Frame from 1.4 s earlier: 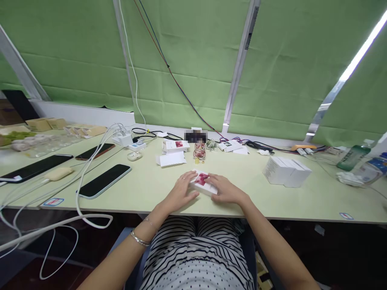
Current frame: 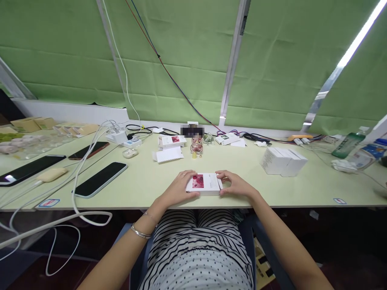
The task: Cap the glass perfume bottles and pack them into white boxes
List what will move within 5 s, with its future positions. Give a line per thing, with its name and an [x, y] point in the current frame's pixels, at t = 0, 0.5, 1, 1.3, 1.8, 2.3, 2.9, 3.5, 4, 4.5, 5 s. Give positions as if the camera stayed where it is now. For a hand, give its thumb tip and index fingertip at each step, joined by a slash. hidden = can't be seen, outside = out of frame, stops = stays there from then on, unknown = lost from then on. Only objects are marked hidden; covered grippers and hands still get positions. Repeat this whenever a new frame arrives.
white perfume box with pink picture: [204, 184] [203, 183] [198, 180] [215, 166] [239, 164] [236, 166] stops
plain white cardboard insert: [169, 155] [169, 155] [169, 155] [169, 155] [178, 171] [196, 183] [199, 161] [198, 183] [199, 186] [201, 190] [204, 181]
small gold bottle cap: [194, 156] [194, 156] [194, 156] [194, 156] [194, 156] [194, 156] [186, 155] [177, 151] stops
left hand: [198, 194]/[198, 175] [199, 193]/[198, 175] [192, 183]/[186, 163] [191, 170]/[187, 155] [180, 182]/[175, 179] [191, 188]/[185, 167] [184, 164]/[185, 159] [188, 183]/[197, 175] [196, 202]/[195, 179] [199, 203]/[202, 184] [194, 183]/[193, 167]
right hand: [219, 194]/[217, 180] [212, 197]/[210, 174] [213, 186]/[209, 175] [218, 178]/[218, 171] [242, 164]/[247, 165] [213, 191]/[211, 187] [219, 178]/[216, 180] [218, 177]/[217, 173] [208, 189]/[209, 180] [211, 204]/[207, 175] [217, 195]/[214, 171]

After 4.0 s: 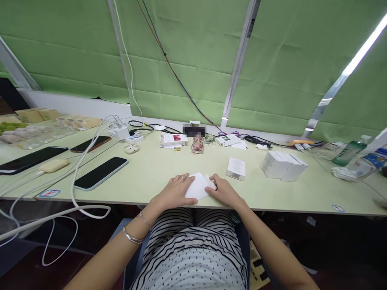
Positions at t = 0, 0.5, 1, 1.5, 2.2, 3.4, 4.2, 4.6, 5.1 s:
white perfume box with pink picture: [236, 168] [236, 168] [236, 168] [232, 172] [207, 165] [216, 188] [211, 195] [213, 199] [213, 197]
plain white cardboard insert: [198, 186] [201, 189] [204, 181] [236, 157] [231, 151] [211, 157] [208, 169] [204, 169] [208, 162]
left hand: [195, 202]/[195, 178] [198, 203]/[202, 184] [194, 182]/[193, 166] [228, 162]/[225, 161] [207, 162]/[205, 160] [213, 185]/[216, 166] [217, 192]/[197, 157] [213, 184]/[201, 155] [221, 176]/[199, 139]
right hand: [208, 189]/[208, 181] [210, 204]/[207, 175] [216, 195]/[214, 171] [238, 164]/[242, 160] [237, 168]/[230, 159] [230, 173]/[213, 155] [220, 184]/[208, 163] [217, 188]/[208, 164] [218, 190]/[208, 165]

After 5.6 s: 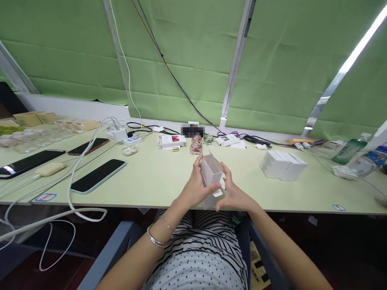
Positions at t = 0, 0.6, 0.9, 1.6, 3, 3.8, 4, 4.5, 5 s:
white perfume box with pink picture: [211, 199] [215, 181] [224, 174] [224, 176] [241, 173] stops
plain white cardboard insert: [211, 171] [217, 166] [227, 162] [232, 162] [200, 178] [202, 180] [202, 180] [196, 170] [191, 176]
left hand: [221, 185]/[201, 153] [218, 174]/[215, 163] [225, 170]/[224, 153] [228, 165]/[229, 163] [188, 186]/[193, 171] [189, 186]/[191, 184] [189, 186]/[191, 184] [198, 190]/[193, 168] [202, 194]/[199, 179]
right hand: [212, 207]/[223, 163] [217, 183]/[226, 163] [228, 177]/[239, 157] [229, 178]/[240, 162] [211, 189]/[208, 174] [214, 192]/[211, 170] [212, 193]/[210, 173] [207, 189]/[208, 166] [204, 198]/[200, 172]

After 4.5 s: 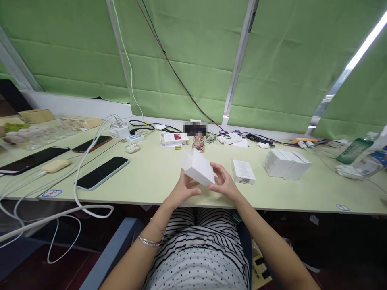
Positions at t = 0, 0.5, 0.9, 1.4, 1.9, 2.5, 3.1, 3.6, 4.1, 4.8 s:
white perfume box with pink picture: [243, 172] [243, 172] [239, 168] [215, 165] [221, 155] [208, 175] [209, 179] [212, 182] [213, 172] [230, 162]
plain white cardboard insert: [198, 168] [193, 174] [193, 174] [190, 172] [189, 171] [201, 147] [209, 151] [211, 154] [218, 157] hidden
left hand: [201, 187]/[195, 165] [204, 191]/[202, 177] [204, 190]/[199, 175] [201, 186]/[198, 174] [198, 183]/[195, 169] [212, 161]/[208, 146] [215, 171]/[206, 152] [218, 174]/[211, 154] [216, 159]/[217, 159] [206, 165]/[211, 157]
right hand: [210, 187]/[211, 164] [207, 196]/[203, 170] [234, 172]/[250, 160] [228, 161]/[224, 153] [232, 155]/[230, 155] [218, 170]/[213, 171] [219, 172]/[217, 174] [212, 180]/[214, 168] [212, 177]/[216, 166] [233, 169]/[237, 164]

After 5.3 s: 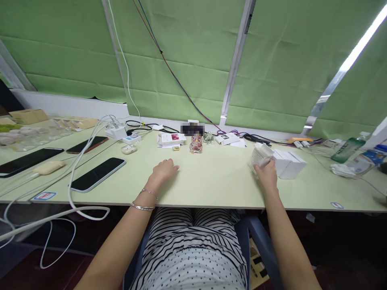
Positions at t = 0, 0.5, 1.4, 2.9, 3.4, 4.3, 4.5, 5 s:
pink glass perfume bottle: [196, 146] [196, 144] [203, 155] [203, 161] [204, 162] stops
left hand: [177, 166]/[173, 166] [192, 152]/[195, 149] [206, 148]/[202, 141] [206, 160]/[208, 153] [206, 161]/[209, 155] stops
right hand: [256, 164]/[268, 160] [208, 149]/[210, 140] [208, 150]/[205, 146] [209, 152]/[205, 152] [209, 154]/[207, 153] stops

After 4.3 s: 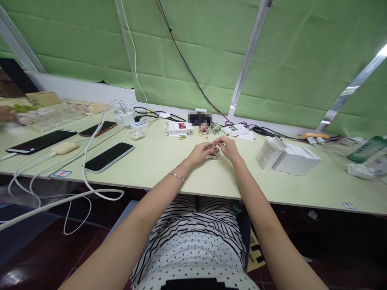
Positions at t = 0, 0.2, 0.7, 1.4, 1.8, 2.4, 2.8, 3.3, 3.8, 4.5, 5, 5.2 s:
white perfume box with pink picture: [270, 153] [270, 153] [270, 153] [270, 153] [270, 153] [270, 153] [271, 149] [254, 145] [224, 141] [214, 143] [213, 149] [213, 145]
pink glass perfume bottle: [213, 151] [213, 151] [213, 151] [211, 151] [210, 151] [213, 150] [213, 151] [211, 151] [210, 152] [208, 141] [212, 144] hidden
small gold bottle cap: [182, 138] [182, 138] [182, 138] [187, 140] [214, 132] [214, 144] [214, 142] [212, 143] [208, 144] [199, 138] hidden hidden
left hand: [213, 150]/[216, 145] [213, 151]/[216, 145] [213, 151]/[216, 146] [186, 143]/[188, 140] [212, 138]/[214, 131] [213, 152]/[216, 139] [214, 152]/[215, 139] [211, 154]/[214, 138] [210, 155]/[214, 139] [206, 146]/[197, 131] [211, 148]/[210, 137] [209, 144]/[212, 142]
right hand: [217, 143]/[214, 143] [218, 143]/[214, 144] [217, 144]/[214, 144] [210, 157]/[211, 149] [210, 157]/[210, 149] [211, 156]/[211, 149] [257, 143]/[276, 139] [253, 151]/[259, 145] [229, 144]/[229, 139] [224, 150]/[220, 140] [221, 152]/[218, 143] [218, 151]/[220, 145]

